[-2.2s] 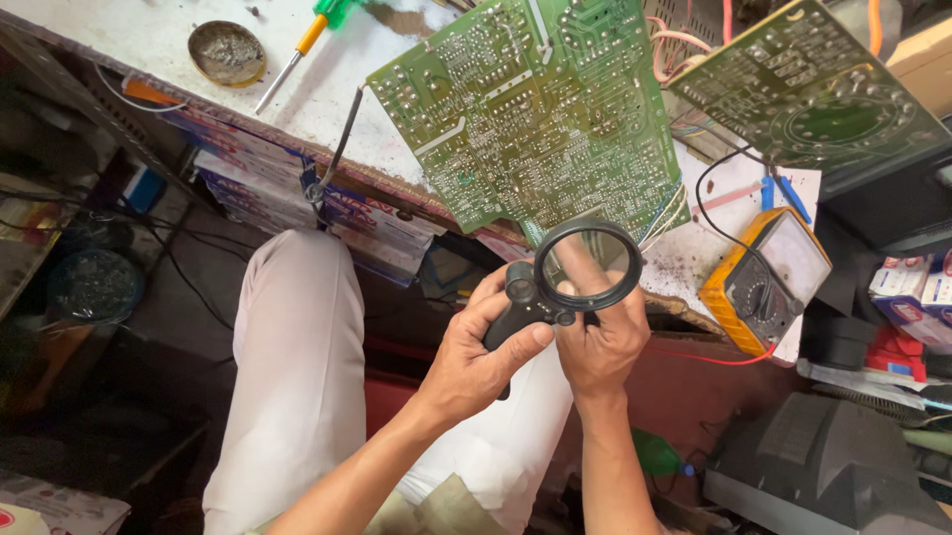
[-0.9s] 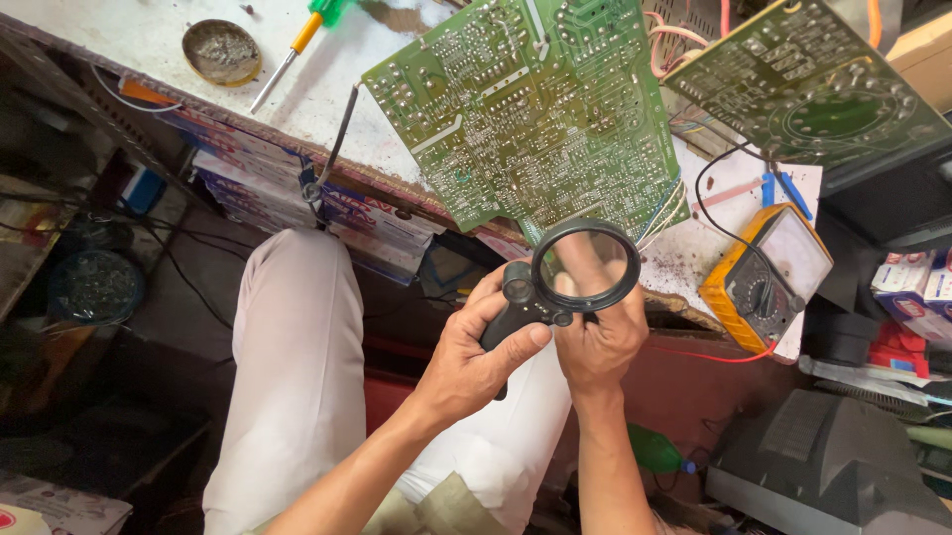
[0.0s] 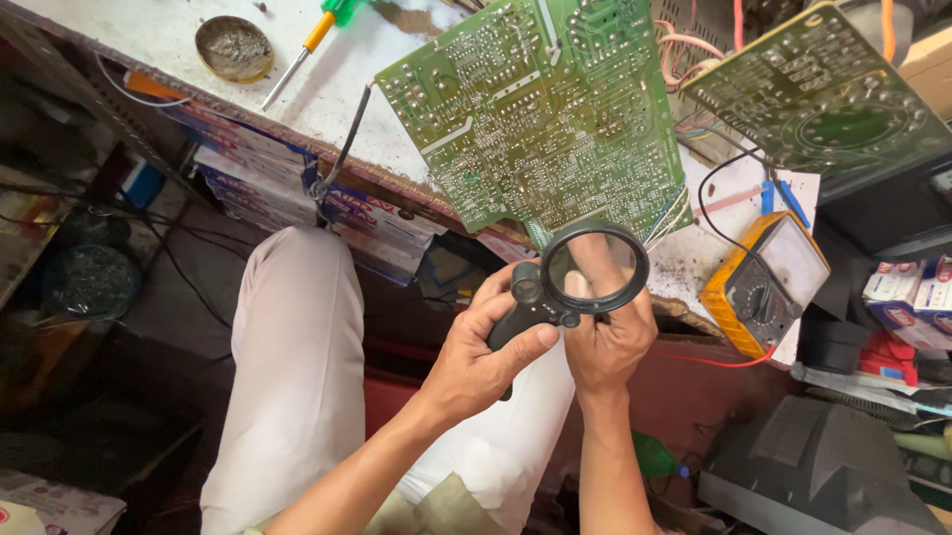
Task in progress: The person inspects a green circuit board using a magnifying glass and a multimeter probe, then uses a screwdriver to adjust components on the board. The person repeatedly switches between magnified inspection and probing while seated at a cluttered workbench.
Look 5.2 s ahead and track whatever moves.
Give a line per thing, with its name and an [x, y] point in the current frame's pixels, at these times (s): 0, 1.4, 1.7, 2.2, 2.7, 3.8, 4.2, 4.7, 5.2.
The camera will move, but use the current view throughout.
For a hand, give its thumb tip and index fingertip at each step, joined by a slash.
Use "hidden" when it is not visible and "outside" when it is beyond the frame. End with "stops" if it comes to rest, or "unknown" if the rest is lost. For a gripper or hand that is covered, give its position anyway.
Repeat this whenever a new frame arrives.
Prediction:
black magnifying glass: [571, 287] [579, 281] [467, 256] [99, 313] outside [579, 278] stops
yellow-handled soldering iron: hidden hidden outside outside outside [645, 366] [637, 357] [633, 348] [633, 347]
small yellow screwdriver: hidden hidden [521, 184] outside outside hidden hidden hidden hidden
left hand: [553, 339]/[558, 303] [554, 335]/[560, 304] [458, 310]/[461, 298] [116, 350]/[141, 329] outside/[61, 303] [558, 333]/[557, 298] [564, 337]/[564, 301] stops
right hand: [576, 280]/[591, 249] [580, 281]/[592, 253] [530, 214]/[535, 185] outside [2, 61]/[36, 24] [669, 379]/[658, 361] [661, 365]/[645, 355] [657, 353]/[640, 346] [658, 354]/[643, 345]

